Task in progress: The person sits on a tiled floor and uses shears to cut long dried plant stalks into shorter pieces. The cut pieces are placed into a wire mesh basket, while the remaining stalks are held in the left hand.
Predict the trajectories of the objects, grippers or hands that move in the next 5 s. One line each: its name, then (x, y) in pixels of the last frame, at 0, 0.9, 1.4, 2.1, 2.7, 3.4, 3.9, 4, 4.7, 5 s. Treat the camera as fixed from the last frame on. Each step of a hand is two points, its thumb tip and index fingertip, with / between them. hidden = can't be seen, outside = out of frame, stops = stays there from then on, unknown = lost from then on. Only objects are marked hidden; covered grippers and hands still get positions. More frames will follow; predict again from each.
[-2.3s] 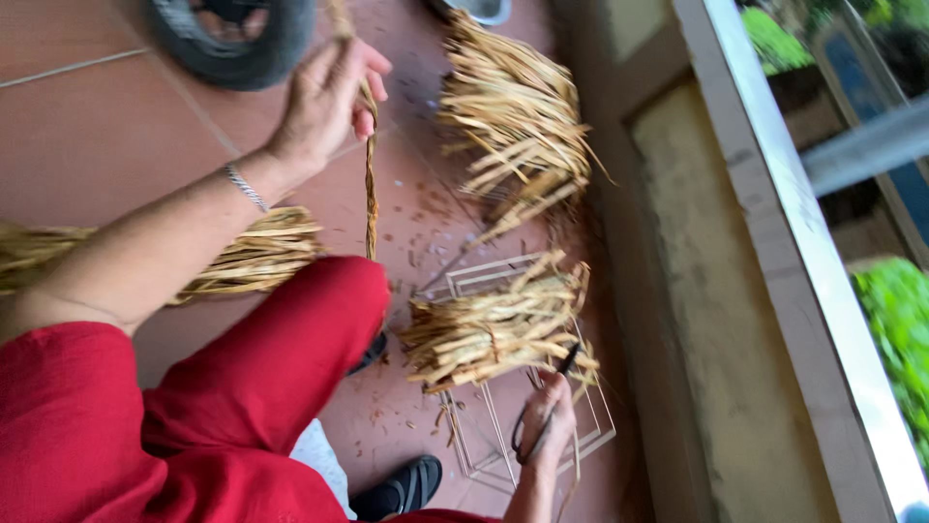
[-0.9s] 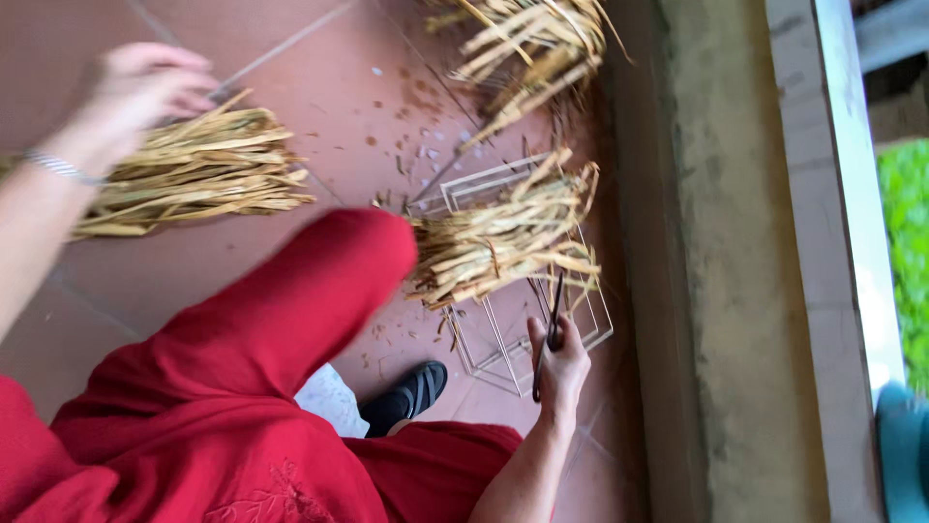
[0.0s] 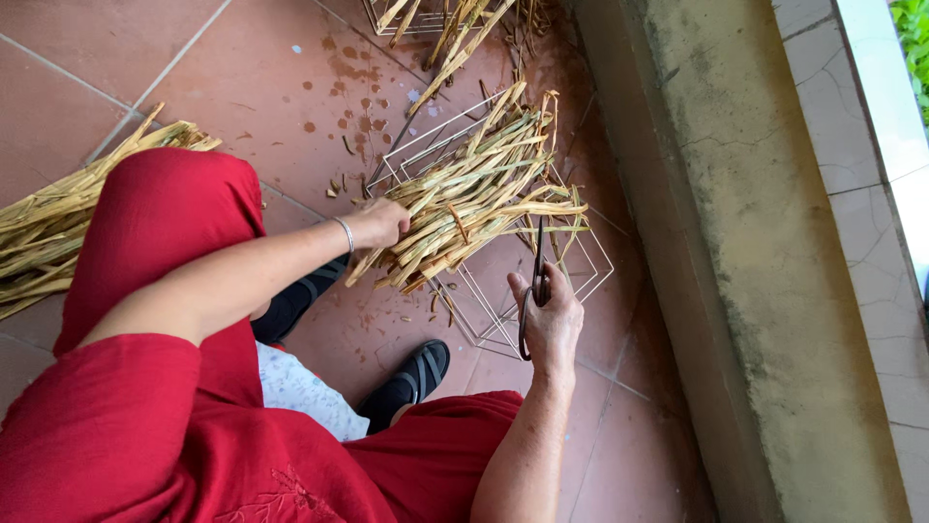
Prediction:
black metal shears: (537, 286) (540, 245) (502, 233) (466, 247) (489, 237) (487, 280) (393, 346) (419, 334) (500, 280) (508, 280)
long dried plant stalk: (399, 221) (435, 249) (436, 218) (422, 198) (426, 211) (418, 182) (364, 194) (353, 205) (431, 207) (432, 205)
left hand: (392, 234)/(412, 234) (467, 265)/(468, 254) (482, 208)/(487, 209) (467, 184)/(475, 182) (472, 198)/(479, 191) (436, 143)/(437, 151) (413, 71)/(431, 83) (434, 101)/(452, 115) (434, 208)/(433, 207) (437, 207)/(432, 206)
right hand: (510, 278)/(539, 270) (513, 232)/(539, 214) (480, 222)/(499, 204) (453, 230)/(465, 204) (462, 222)/(471, 215) (462, 284)/(463, 285) (376, 357)/(385, 341) (387, 331)/(391, 310) (489, 263)/(496, 251) (507, 263)/(492, 261)

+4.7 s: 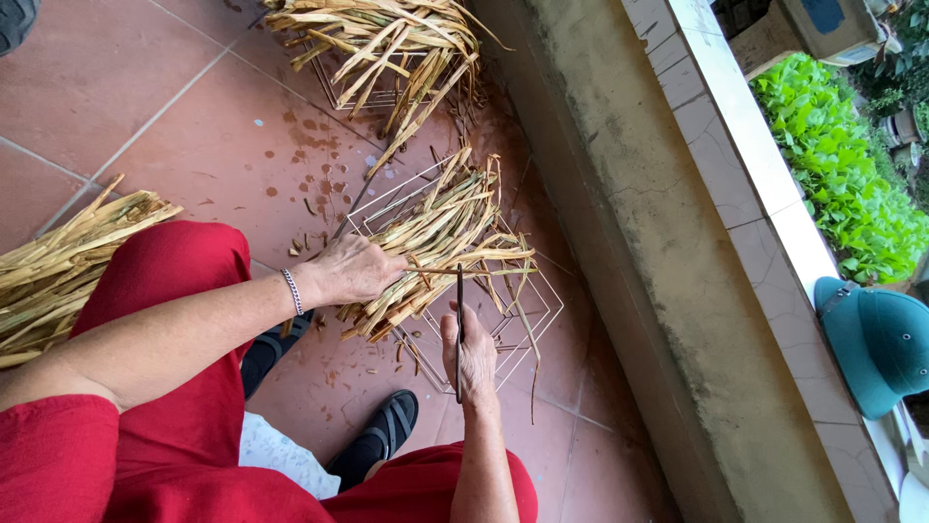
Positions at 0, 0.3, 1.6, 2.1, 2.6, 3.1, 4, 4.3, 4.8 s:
black metal shears: (460, 328) (468, 328) (491, 321) (519, 329) (502, 323) (498, 329) (449, 310) (442, 310) (438, 304)
long dried plant stalk: (392, 267) (392, 266) outside hidden hidden hidden hidden hidden hidden
long dried plant stalk: hidden hidden hidden hidden hidden (369, 257) (397, 254) stops
left hand: (394, 268)/(394, 267) (398, 267)/(392, 266) outside (38, 179)/(41, 168) (332, 256)/(343, 245) (354, 269)/(369, 268) (437, 250)/(444, 244) (439, 255)/(443, 255) (437, 256)/(442, 257)
right hand: (449, 314)/(455, 303) (466, 312)/(452, 311) (496, 300)/(479, 309) (507, 307)/(505, 311) (479, 315)/(502, 308) (476, 317)/(501, 309) (435, 295)/(448, 273) (431, 293)/(442, 274) (430, 289)/(436, 273)

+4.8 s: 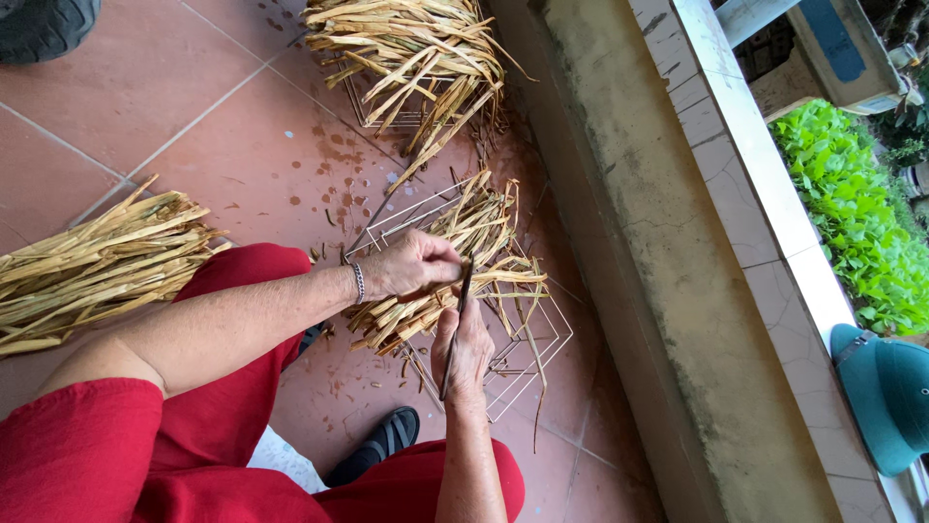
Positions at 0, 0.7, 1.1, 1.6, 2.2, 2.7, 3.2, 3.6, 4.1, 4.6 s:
black metal shears: (457, 323) (492, 321) (450, 364) (360, 457) (465, 373) (467, 368) (499, 361) (496, 353) (498, 354) (501, 363)
long dried plant stalk: (415, 272) (428, 290) (416, 319) (395, 301) (409, 290) (400, 314) (278, 186) outside outside hidden
left hand: (459, 275)/(463, 277) (456, 271)/(461, 266) (445, 277)/(440, 292) (434, 208)/(442, 218) (463, 277)/(463, 292) (459, 313)/(455, 322) (283, 117)/(296, 134) outside outside (5, 154)/(10, 147)
right hand: (451, 307)/(456, 292) (479, 299)/(477, 300) (425, 369)/(423, 370) (347, 481)/(349, 473) (472, 362)/(452, 346) (473, 351)/(454, 348) (512, 344)/(487, 341) (508, 327)/(485, 331) (507, 331)/(485, 333) (512, 346)/(492, 343)

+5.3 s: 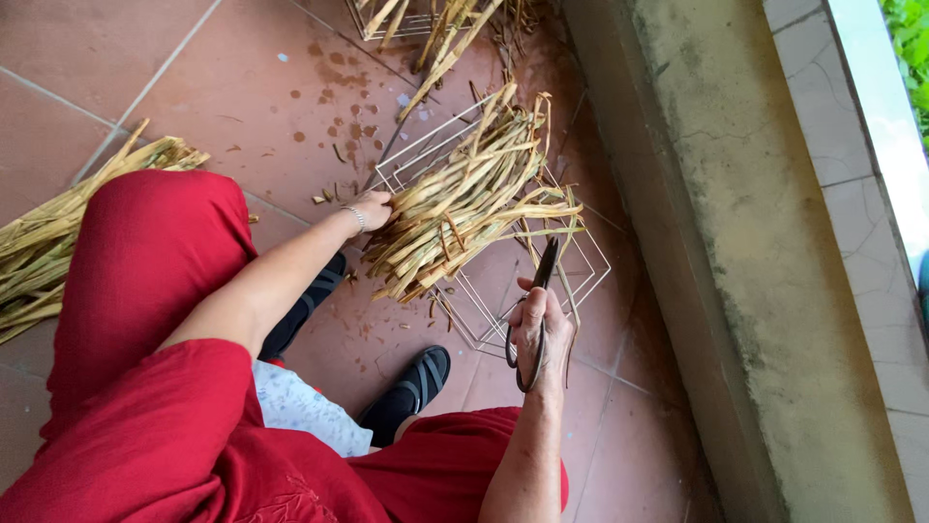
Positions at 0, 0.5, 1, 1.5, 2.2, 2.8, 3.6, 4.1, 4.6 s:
black metal shears: (536, 305) (532, 302) (531, 301) (516, 302) (571, 298) (543, 286) (524, 298) (524, 297) (547, 296)
long dried plant stalk: hidden (399, 202) (416, 237) (454, 236) (489, 258) (480, 246) (470, 221) (474, 223) (472, 232)
left hand: (401, 204)/(401, 199) (404, 211)/(402, 206) (421, 261)/(428, 196) (467, 252)/(478, 248) (524, 270)/(534, 255) (528, 243)/(532, 245) (517, 230)/(521, 229) (516, 239)/(526, 230) (515, 244)/(520, 243)
right hand: (538, 286)/(522, 285) (531, 283)/(518, 279) (531, 280)/(517, 279) (492, 294)/(501, 284) (542, 278)/(568, 261) (530, 264)/(534, 255) (532, 280)/(506, 279) (533, 280)/(505, 272) (586, 277)/(532, 275)

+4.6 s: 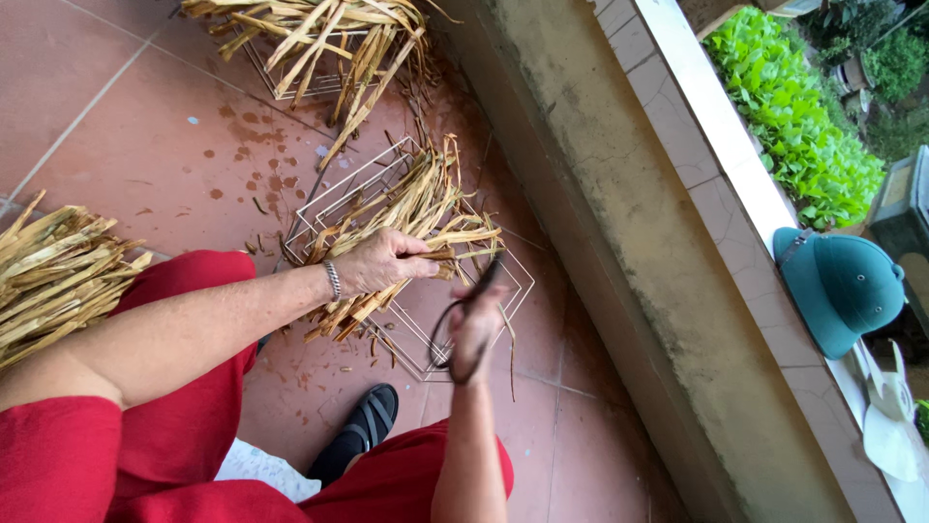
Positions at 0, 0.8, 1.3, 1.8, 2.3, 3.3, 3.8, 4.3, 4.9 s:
black metal shears: (470, 311) (457, 297) (446, 341) (314, 433) (317, 421) (427, 315) (425, 321) (421, 315) (479, 318)
long dried plant stalk: (395, 263) (398, 279) (404, 278) (361, 264) (342, 271) (370, 277) stops
left hand: (434, 268)/(439, 267) (422, 291)/(450, 276) (399, 255)/(402, 287) (392, 187)/(390, 199) (401, 192)/(413, 204) (407, 270)/(410, 268) (410, 264)/(414, 261) (404, 270)/(400, 272) (410, 264)/(414, 266)
right hand: (500, 288)/(455, 295) (435, 283)/(436, 276) (423, 333)/(421, 336) (307, 455)/(313, 445) (295, 442)/(307, 425) (416, 301)/(424, 304) (414, 302)/(420, 293) (413, 299)/(419, 314) (512, 303)/(465, 303)

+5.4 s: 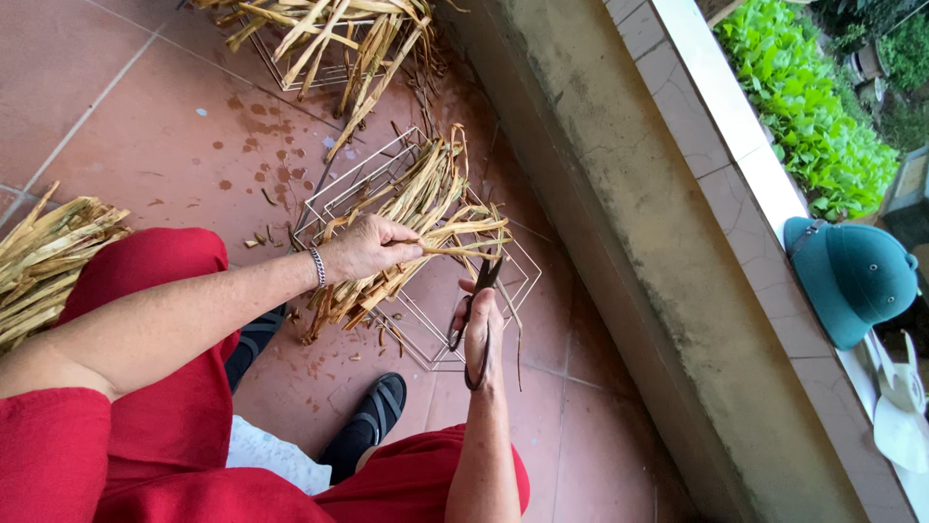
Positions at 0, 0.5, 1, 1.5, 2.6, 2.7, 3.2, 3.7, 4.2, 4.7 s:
black metal shears: (479, 311) (486, 308) (488, 294) (474, 291) (482, 307) (483, 309) (507, 304) (473, 301) (502, 317) (381, 410)
long dried plant stalk: (374, 259) (352, 247) (95, 174) outside hidden hidden hidden hidden hidden hidden
long dried plant stalk: hidden hidden hidden hidden (362, 266) (369, 267) (393, 268) (394, 297) (386, 282) (327, 208)
left hand: (418, 253)/(426, 250) (410, 240)/(415, 231) outside outside (338, 282)/(370, 274) (355, 290)/(377, 282) (413, 283)/(421, 269) (421, 293)/(422, 304) (384, 281)/(382, 279) (328, 170)/(321, 153)
right hand: (490, 291)/(462, 285) (504, 291)/(469, 299) (504, 271)/(471, 282) (484, 264)/(458, 278) (462, 286)/(475, 284) (464, 291)/(477, 288) (501, 282)/(490, 280) (457, 287)/(453, 282) (507, 296)/(496, 302) (364, 422)/(358, 419)

